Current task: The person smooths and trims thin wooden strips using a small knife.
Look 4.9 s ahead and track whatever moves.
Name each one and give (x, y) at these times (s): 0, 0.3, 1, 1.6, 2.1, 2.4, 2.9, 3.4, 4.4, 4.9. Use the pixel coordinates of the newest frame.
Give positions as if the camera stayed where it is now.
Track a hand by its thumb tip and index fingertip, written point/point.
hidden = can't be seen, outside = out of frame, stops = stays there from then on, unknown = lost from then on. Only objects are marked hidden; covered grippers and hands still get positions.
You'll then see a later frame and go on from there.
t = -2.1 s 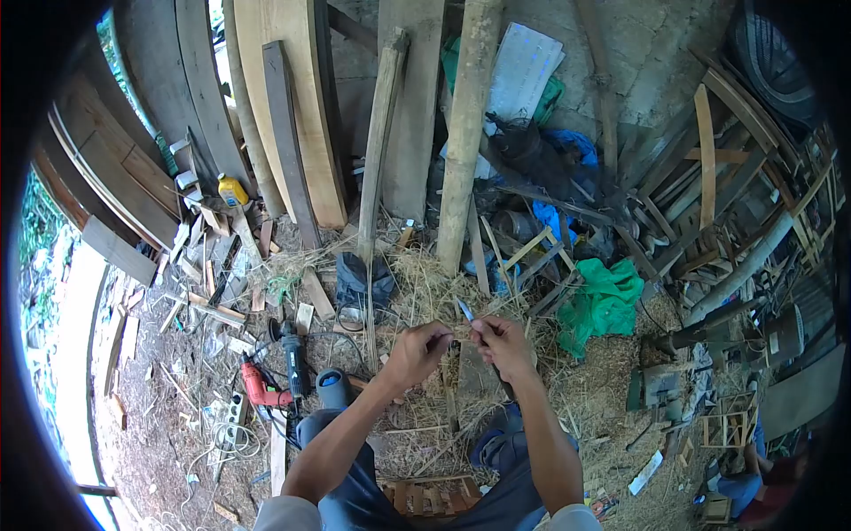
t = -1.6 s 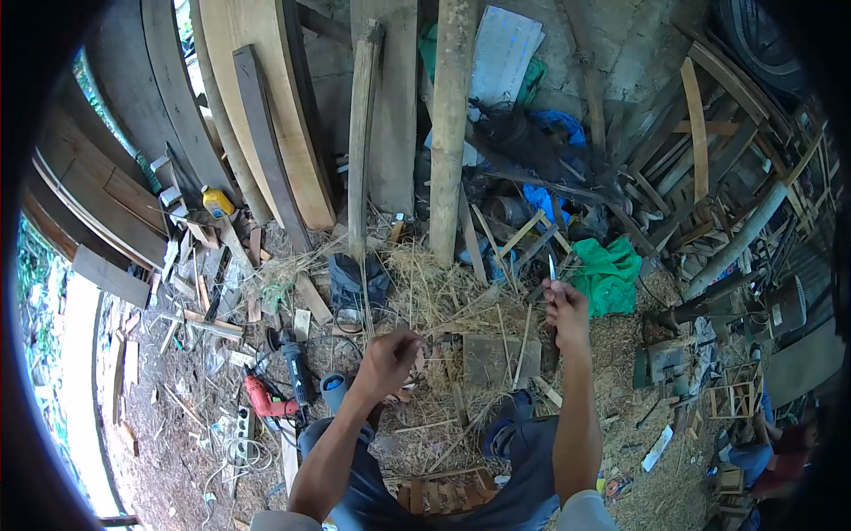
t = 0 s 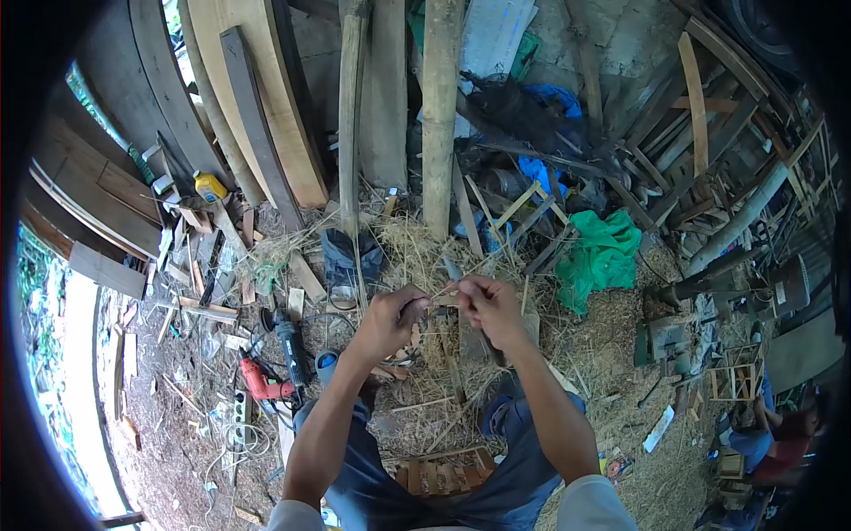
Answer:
small knife with dark handle: (472, 309) (514, 285) (516, 290) (479, 297) (482, 301) (508, 284) (493, 294) (517, 286) (469, 303) (467, 309)
thin wooden strip: (449, 288) (456, 277) (469, 284) (455, 281) (454, 288) (457, 281) (456, 278) (461, 271) (448, 284) (452, 287)
left hand: (423, 304)/(424, 304) (413, 306)/(413, 303) (434, 307)/(432, 303) (424, 302)/(423, 298) (425, 306)/(424, 302) (423, 306)/(421, 302) (421, 301)/(420, 297) (418, 295)/(415, 291) (419, 290)/(417, 285) (428, 301)/(427, 292)
right hand: (463, 285)/(452, 286) (513, 259)/(500, 254) (507, 257)/(497, 259) (471, 272)/(458, 270) (473, 274)/(462, 279) (498, 257)/(488, 262) (484, 266)/(475, 272) (520, 250)/(509, 260) (463, 285)/(456, 268) (457, 293)/(446, 281)

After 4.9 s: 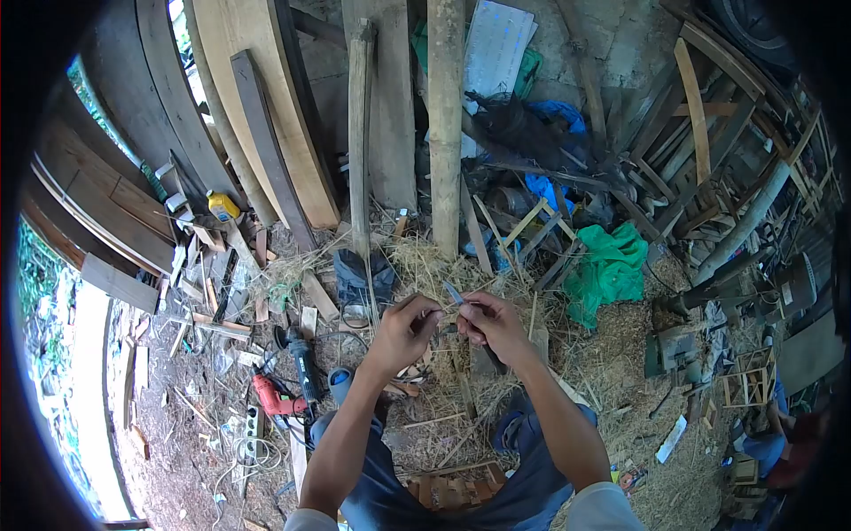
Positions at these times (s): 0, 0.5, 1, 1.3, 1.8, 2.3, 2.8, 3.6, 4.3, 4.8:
small knife with dark handle: (475, 325) (484, 321) (516, 306) (469, 332) (534, 293) (514, 309) (518, 305) (466, 334) (476, 320) (485, 319)
thin wooden strip: (460, 304) (465, 304) (468, 298) (454, 308) (468, 296) (466, 298) (471, 296) (451, 311) (406, 262) (392, 282)
left hand: (437, 317)/(436, 309) (441, 316)/(438, 310) (421, 310)/(418, 306) (433, 316)/(430, 310) (414, 312)/(412, 309) (426, 318)/(426, 316) (428, 319)/(427, 317) (430, 316)/(430, 314) (418, 291)/(420, 290) (407, 289)/(411, 292)
right hand: (464, 309)/(454, 298) (475, 301)/(466, 296) (510, 281)/(500, 273) (457, 314)/(447, 301) (530, 265)/(520, 261) (508, 274)/(494, 278) (514, 274)/(501, 274) (458, 313)/(447, 302) (459, 301)/(456, 301) (470, 300)/(466, 299)

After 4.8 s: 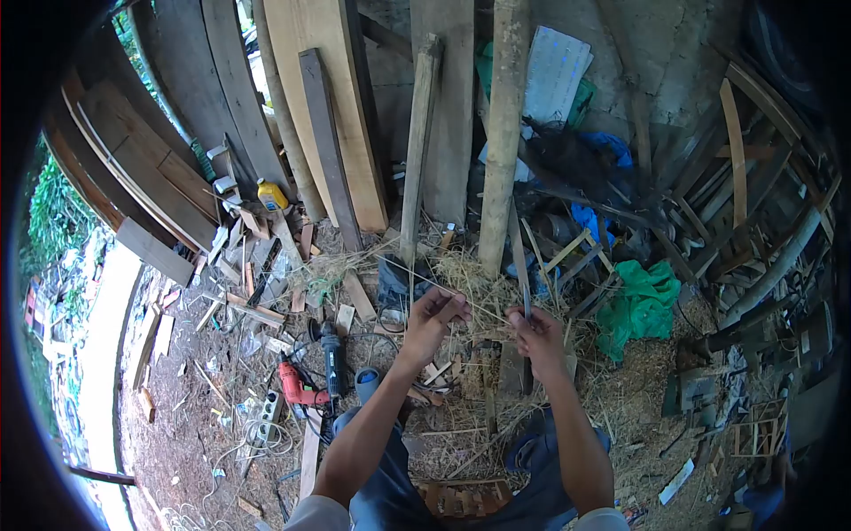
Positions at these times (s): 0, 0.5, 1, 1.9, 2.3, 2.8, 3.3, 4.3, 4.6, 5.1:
small knife with dark handle: (527, 335) (557, 324) (576, 323) (545, 332) (518, 337) (559, 322) (547, 328) (526, 334) (571, 320) (511, 345)
thin wooden strip: (445, 289) (473, 291) (528, 313) (515, 313) (504, 324) (520, 312) (519, 316) (510, 321) (526, 316) (506, 324)
left hand: (459, 297)/(462, 301) (441, 286)/(444, 288) (483, 333)/(484, 334) stops
right hand: (516, 315)/(511, 314) (545, 302)/(543, 305) (581, 291)/(578, 295) (537, 308)/(528, 308) (510, 321)/(505, 319) (556, 296)/(549, 294) (537, 304)/(530, 308) (522, 312)/(511, 314) (571, 294)/(561, 295) (505, 321)/(496, 321)

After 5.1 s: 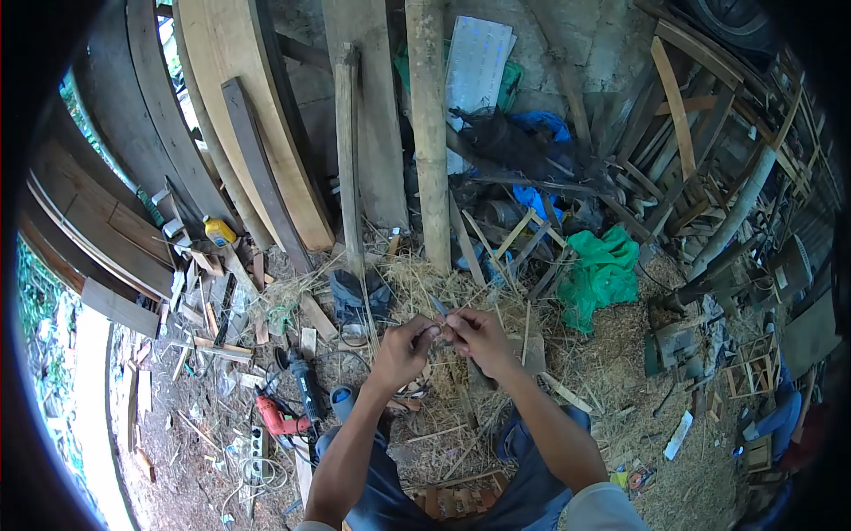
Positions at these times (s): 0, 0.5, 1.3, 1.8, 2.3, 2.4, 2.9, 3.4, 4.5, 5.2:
small knife with dark handle: (463, 341) (537, 297) (464, 339) (471, 339) (497, 323) (528, 301) (461, 342) (514, 310) (520, 313) (455, 339)
thin wooden strip: (452, 321) (466, 308) (450, 319) (457, 318) (461, 314) (462, 306) (446, 324) (466, 312) (458, 320) (377, 280)
left hand: (436, 331)/(433, 329) (423, 336)/(422, 337) (432, 327)/(428, 327) (436, 334)/(433, 332) (432, 335)/(430, 336) (420, 337)/(419, 338) (433, 333)/(432, 332) (432, 338)/(430, 338) (418, 326)/(419, 330) (403, 305)/(403, 304)
right hand: (451, 319)/(442, 320) (540, 265)/(527, 268) (452, 316)/(443, 318) (463, 310)/(452, 314) (479, 300)/(472, 304) (522, 276)/(512, 277) (448, 321)/(440, 323) (508, 277)/(498, 286) (521, 280)/(509, 289) (432, 329)/(435, 329)

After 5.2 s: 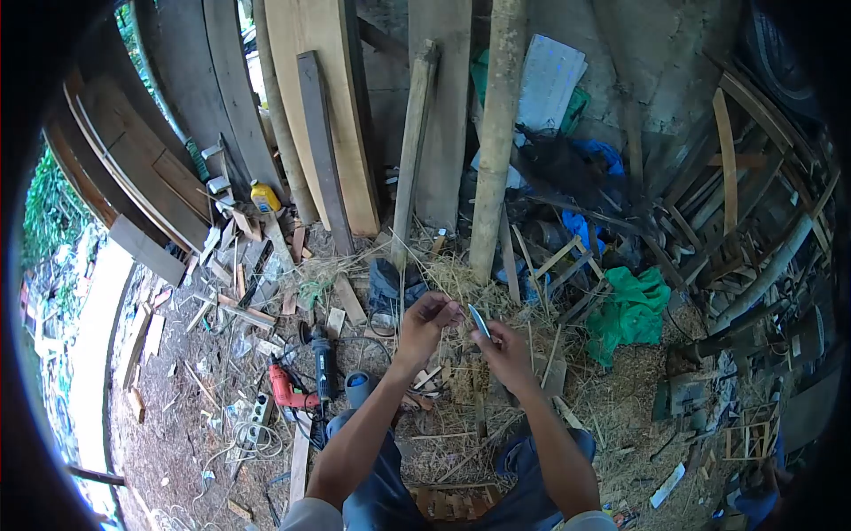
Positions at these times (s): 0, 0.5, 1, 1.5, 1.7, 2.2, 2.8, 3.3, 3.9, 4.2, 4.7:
small knife with dark handle: (495, 345) (492, 355) (502, 342) (536, 337) (561, 328) (508, 346) (505, 347) (503, 354) (575, 338) (508, 354) (516, 341)
thin wooden strip: (432, 275) (419, 281) (481, 312) (508, 322) (510, 323) (498, 320) (493, 327) (492, 332) (514, 329) (492, 335) (454, 312)
left hand: (453, 304)/(452, 303) (423, 288)/(426, 287) (467, 318)/(467, 316) (479, 340)/(477, 337) (468, 334)/(467, 332) (480, 332)/(478, 323) (481, 334)/(480, 327) (482, 338)/(481, 331) (468, 337)/(467, 333) (486, 343)/(483, 338) (422, 312)/(423, 311)
right hand: (477, 332)/(477, 332) (464, 348)/(469, 353) (496, 324)/(490, 310) (524, 313)/(512, 313) (568, 297)/(556, 294) (502, 323)/(493, 315) (499, 323)/(491, 325) (498, 331)/(490, 332) (575, 310)/(566, 304) (500, 335)/(489, 330) (524, 311)/(513, 313)

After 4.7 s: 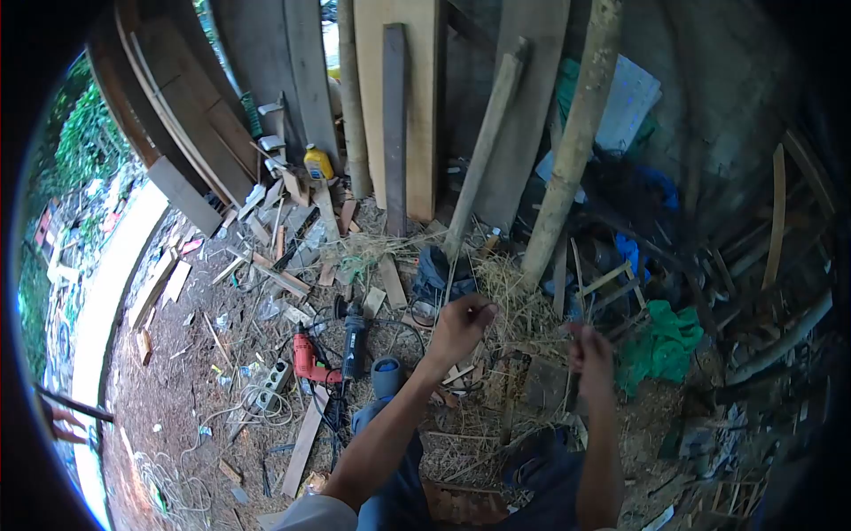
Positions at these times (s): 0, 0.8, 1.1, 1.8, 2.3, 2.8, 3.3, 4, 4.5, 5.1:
small knife with dark handle: (574, 356) (558, 336) (577, 354) (630, 352) (563, 367) (639, 354) (574, 372) (574, 377) (601, 364) (570, 374)
thin wooden strip: (525, 317) (544, 320) (561, 334) (582, 325) (560, 345) (591, 342) (568, 352) (569, 356) (545, 327) (521, 315)
left hand: (493, 311)/(493, 311) (516, 329)/(513, 326) (538, 333)/(536, 329) (537, 340)/(534, 336) (546, 353)/(545, 348) (542, 355)/(538, 351) (550, 355)/(547, 354) (557, 359)/(556, 354) (533, 329)/(527, 329) (529, 313)/(525, 314)
right hand: (589, 328)/(576, 328) (559, 309)/(549, 309) (582, 327)/(571, 319) (643, 326)/(634, 323) (566, 343)/(553, 342) (647, 329)/(637, 324) (575, 349)/(564, 344) (572, 352)/(561, 347) (593, 340)/(588, 342) (551, 355)/(550, 352)

